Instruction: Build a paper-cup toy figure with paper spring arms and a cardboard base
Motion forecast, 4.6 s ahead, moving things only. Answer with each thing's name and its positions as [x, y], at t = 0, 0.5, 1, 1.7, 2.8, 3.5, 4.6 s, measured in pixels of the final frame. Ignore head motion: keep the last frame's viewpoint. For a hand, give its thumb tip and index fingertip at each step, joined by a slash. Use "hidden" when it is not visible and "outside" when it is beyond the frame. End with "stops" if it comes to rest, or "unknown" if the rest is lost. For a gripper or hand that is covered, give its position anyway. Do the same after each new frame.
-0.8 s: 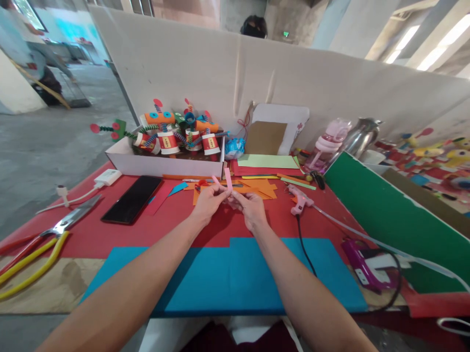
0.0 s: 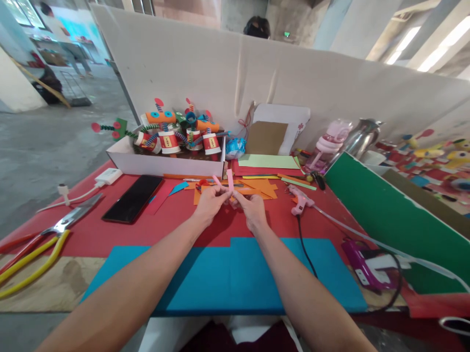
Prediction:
right hand: [233, 190]/[232, 196] [267, 180]/[256, 187] [236, 191]/[235, 193] [233, 191]/[232, 190] [234, 188]/[234, 193] [234, 189]/[234, 194] [231, 192]/[233, 195]

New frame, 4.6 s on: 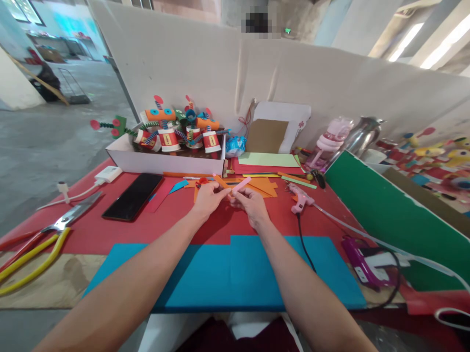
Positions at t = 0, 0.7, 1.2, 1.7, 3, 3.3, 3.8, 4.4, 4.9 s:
right hand: [231, 190]/[233, 193] [232, 188]/[233, 191] [234, 188]/[234, 192] [253, 177]/[251, 183] [234, 189]/[234, 189] [233, 188]/[233, 191] [237, 185]/[236, 188] [234, 188]/[234, 193] [233, 189]/[236, 194]

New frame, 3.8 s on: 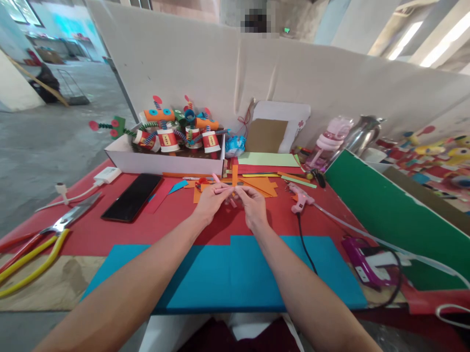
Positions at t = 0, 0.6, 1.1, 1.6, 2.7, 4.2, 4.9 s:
right hand: [237, 185]/[236, 189] [233, 188]/[234, 193] [233, 189]/[236, 195] [231, 191]/[235, 195] [231, 189]/[233, 194] [233, 189]/[235, 194] [243, 188]/[247, 188]

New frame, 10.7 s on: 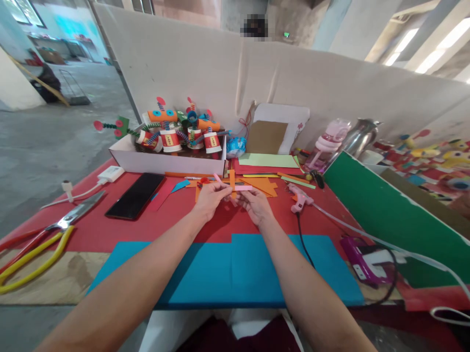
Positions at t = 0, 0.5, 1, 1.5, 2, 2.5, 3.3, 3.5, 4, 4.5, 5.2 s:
right hand: [238, 186]/[241, 188] [235, 188]/[235, 189] [234, 189]/[235, 187] [236, 187]/[237, 187] [235, 187]/[236, 188] [236, 187]/[234, 190] [232, 189]/[238, 192] [230, 191]/[234, 194] [229, 192]/[227, 193] [229, 191]/[229, 192] [237, 185]/[237, 191]

